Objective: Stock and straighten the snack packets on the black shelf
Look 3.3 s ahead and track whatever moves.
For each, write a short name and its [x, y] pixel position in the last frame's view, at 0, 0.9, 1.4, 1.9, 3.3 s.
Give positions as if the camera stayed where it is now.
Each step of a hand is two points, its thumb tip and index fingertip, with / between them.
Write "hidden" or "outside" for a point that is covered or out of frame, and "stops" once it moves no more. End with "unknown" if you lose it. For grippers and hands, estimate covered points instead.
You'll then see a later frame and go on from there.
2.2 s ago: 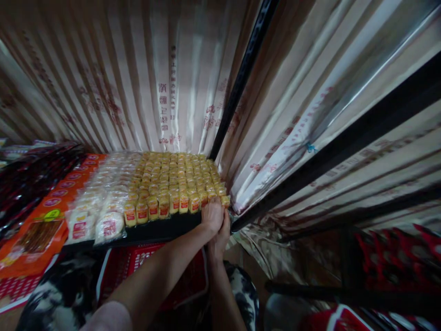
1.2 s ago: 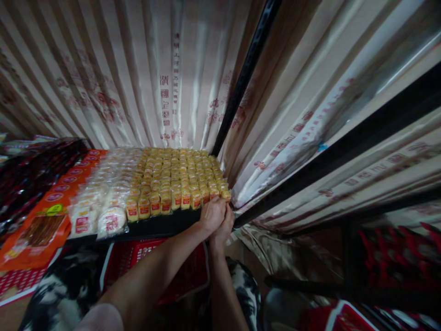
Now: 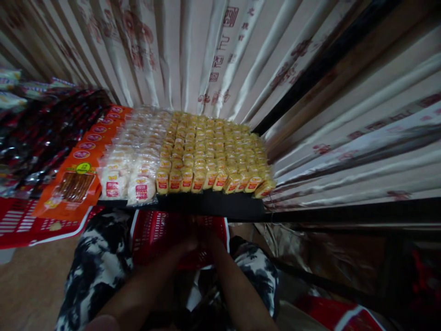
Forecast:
small yellow cake packet: hidden [191, 233] [207, 218] [246, 189] [256, 189]
right hand: [201, 235]/[196, 226] [198, 239]/[189, 226] [219, 236]/[209, 221] [269, 208]/[257, 207] [264, 209]/[264, 196]

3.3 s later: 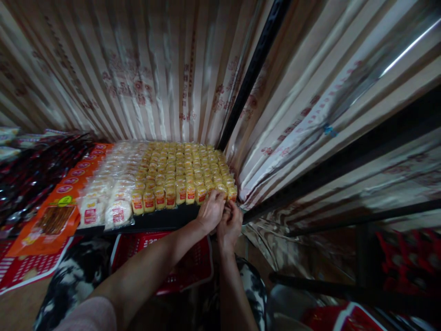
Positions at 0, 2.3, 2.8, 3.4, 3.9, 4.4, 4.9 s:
small yellow cake packet: hidden hidden [182, 277] [168, 258] [192, 218] [212, 198] [212, 197]

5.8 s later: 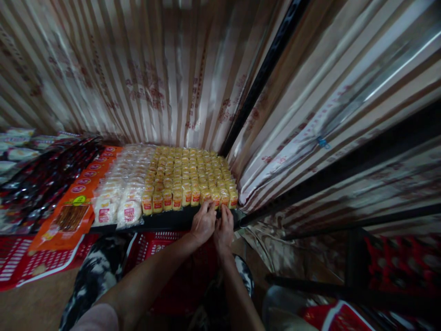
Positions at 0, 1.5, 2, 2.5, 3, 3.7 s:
small yellow cake packet: hidden hidden hidden [179, 249] [183, 238] [206, 203]

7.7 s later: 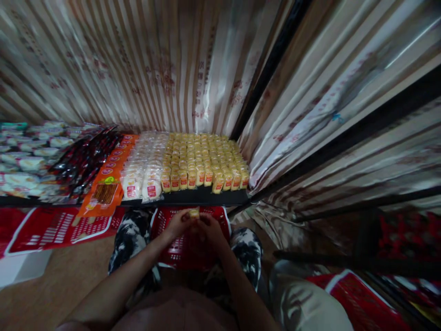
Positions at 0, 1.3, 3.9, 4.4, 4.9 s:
small yellow cake packet: [194, 215] [210, 180] stops
left hand: [194, 220]/[195, 214] [208, 183]/[206, 172] unknown

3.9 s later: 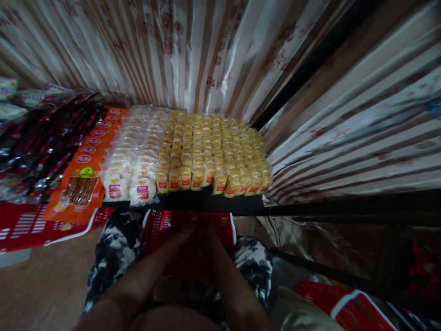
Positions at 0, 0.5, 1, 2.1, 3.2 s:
small yellow cake packet: hidden hidden hidden [198, 213] [209, 182]

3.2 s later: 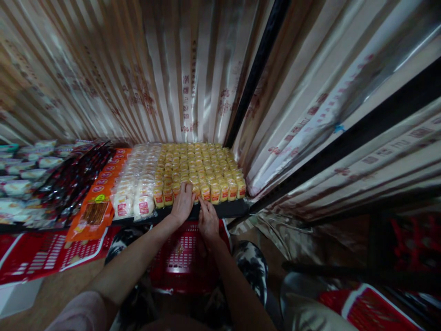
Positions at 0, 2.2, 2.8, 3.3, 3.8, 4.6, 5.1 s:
small yellow cake packet: hidden [209, 245] [209, 245] [201, 236] [192, 227] [189, 196] [189, 196]
right hand: [203, 211]/[199, 197] [193, 249]/[194, 244] unknown

